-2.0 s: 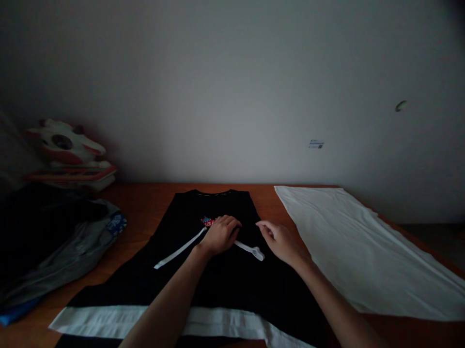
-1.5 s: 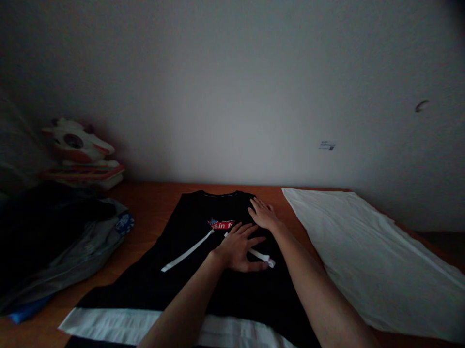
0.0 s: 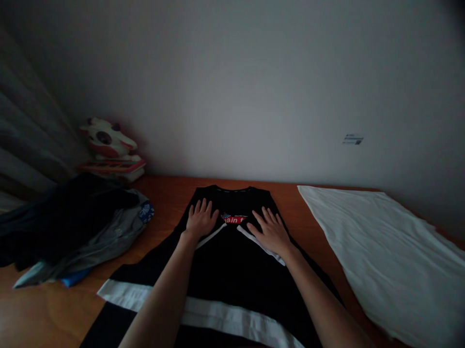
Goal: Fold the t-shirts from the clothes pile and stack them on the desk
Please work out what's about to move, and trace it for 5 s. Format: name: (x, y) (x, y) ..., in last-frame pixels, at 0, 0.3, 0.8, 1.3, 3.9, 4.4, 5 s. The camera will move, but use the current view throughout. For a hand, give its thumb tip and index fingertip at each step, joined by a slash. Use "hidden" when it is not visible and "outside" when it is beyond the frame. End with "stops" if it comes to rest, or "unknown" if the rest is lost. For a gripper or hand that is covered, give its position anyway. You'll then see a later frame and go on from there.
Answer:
black t-shirt with white hem and red logo: (229, 263) (229, 263) (229, 263) (229, 263) (231, 310) (237, 284) (240, 250)
left hand: (215, 213)/(211, 204) (219, 214)/(216, 204) (213, 203)/(215, 204) (132, 279)/(144, 258) (165, 247)/(158, 249) (169, 217)/(163, 218) (195, 200)/(192, 194)
right hand: (248, 225)/(253, 212) (250, 223)/(255, 210) (262, 215)/(260, 211) (358, 317)/(336, 294) (327, 267)/(327, 269) (322, 230)/(326, 229) (288, 208)/(291, 198)

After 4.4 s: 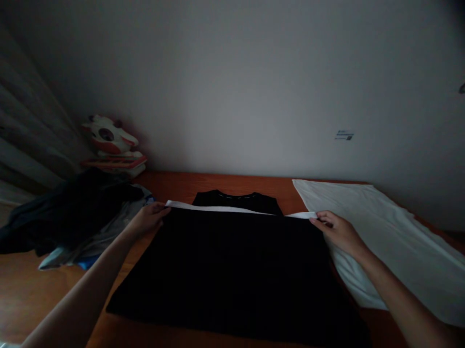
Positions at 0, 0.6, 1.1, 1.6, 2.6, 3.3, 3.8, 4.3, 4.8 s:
black t-shirt with white hem and red logo: (236, 261) (238, 236) (238, 257) (238, 257) (238, 257) (236, 254) (245, 266) (300, 273) (415, 232)
left hand: (173, 209)/(167, 210) (196, 194)/(193, 188) (199, 251)/(198, 228) (237, 215)/(234, 205) (239, 218)/(239, 215) (192, 206)/(185, 201) (199, 209)/(195, 207) (217, 192)/(216, 193) (363, 158)/(357, 152)
right hand: (312, 218)/(316, 218) (282, 200)/(286, 192) (285, 243)/(286, 228) (243, 221)/(242, 209) (242, 222)/(240, 213) (276, 211)/(287, 206) (279, 218)/(283, 215) (314, 246)/(313, 242) outside

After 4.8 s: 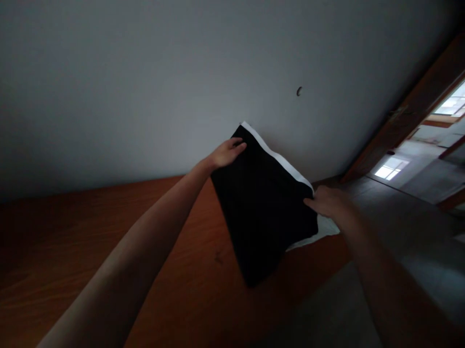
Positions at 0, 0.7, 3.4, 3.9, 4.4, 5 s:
black t-shirt with white hem and red logo: (262, 203) (250, 227) stops
dark t-shirt with grey patterned panel: hidden hidden (120, 253) (129, 266) (112, 278) (113, 277)
left hand: (242, 147)/(242, 143) (119, 255)/(129, 249) (125, 253)/(125, 231) (97, 251)/(101, 244) (80, 250)/(71, 239) (81, 267)/(87, 235)
right hand: (303, 203)/(312, 202) (194, 225)/(199, 227) (159, 230)/(173, 217) (172, 221)/(165, 227) (173, 227)/(179, 219) (173, 226)/(174, 220)

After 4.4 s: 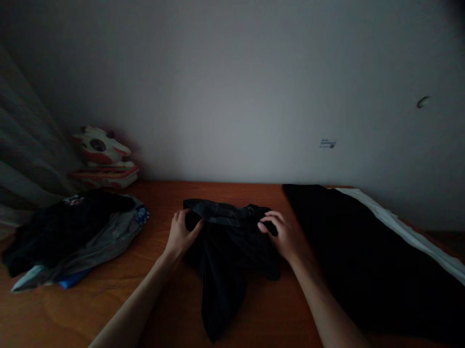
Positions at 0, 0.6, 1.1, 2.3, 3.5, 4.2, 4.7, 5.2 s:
dark t-shirt with grey patterned panel: (229, 246) (228, 246) (224, 237) (227, 231) (225, 241) (233, 267) (229, 273) (237, 264)
left hand: (202, 219)/(195, 211) (202, 231)/(203, 211) (197, 215)/(193, 215) (215, 252)/(218, 238) (210, 228)/(212, 225) (237, 273)/(243, 250) (200, 216)/(203, 215) (172, 205)/(175, 207)

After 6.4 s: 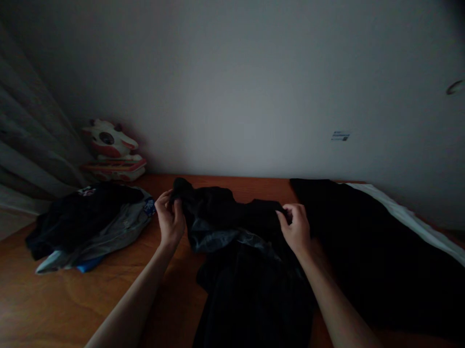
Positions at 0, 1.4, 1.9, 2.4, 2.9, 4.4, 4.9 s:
dark t-shirt with grey patterned panel: (247, 259) (243, 261) (234, 255) (235, 258) (233, 260) (242, 261) (246, 239)
left hand: (180, 199)/(173, 197) (197, 231)/(207, 215) (182, 214)/(182, 201) (192, 205)/(195, 202) (206, 226)/(206, 204) (154, 206)/(148, 203) (201, 219)/(198, 218)
right hand: (279, 212)/(281, 211) (273, 230)/(271, 217) (284, 217)/(279, 210) (280, 213)/(279, 215) (283, 232)/(274, 219) (323, 242)/(324, 244) (287, 227)/(288, 222)

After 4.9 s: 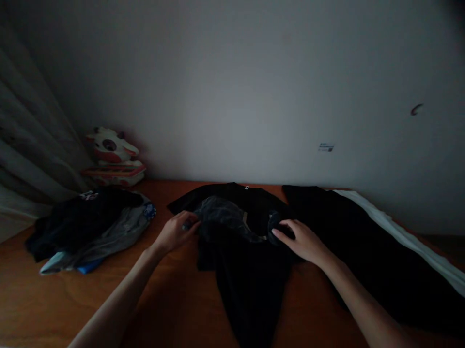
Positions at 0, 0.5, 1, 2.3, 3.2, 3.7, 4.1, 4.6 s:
dark t-shirt with grey patterned panel: (240, 242) (238, 239) (238, 237) (237, 234) (238, 231) (240, 224) (235, 225) (235, 244)
left hand: (198, 223)/(196, 221) (203, 240)/(203, 227) (196, 231)/(195, 224) (198, 229)/(203, 224) (218, 264)/(215, 244) (210, 229)/(211, 230) unknown
right hand: (277, 230)/(279, 226) (259, 240)/(267, 222) (270, 219)/(270, 220) (255, 261)/(256, 252) (297, 233)/(294, 226) (295, 228)/(292, 222) (322, 231)/(312, 225) (305, 281)/(293, 251)

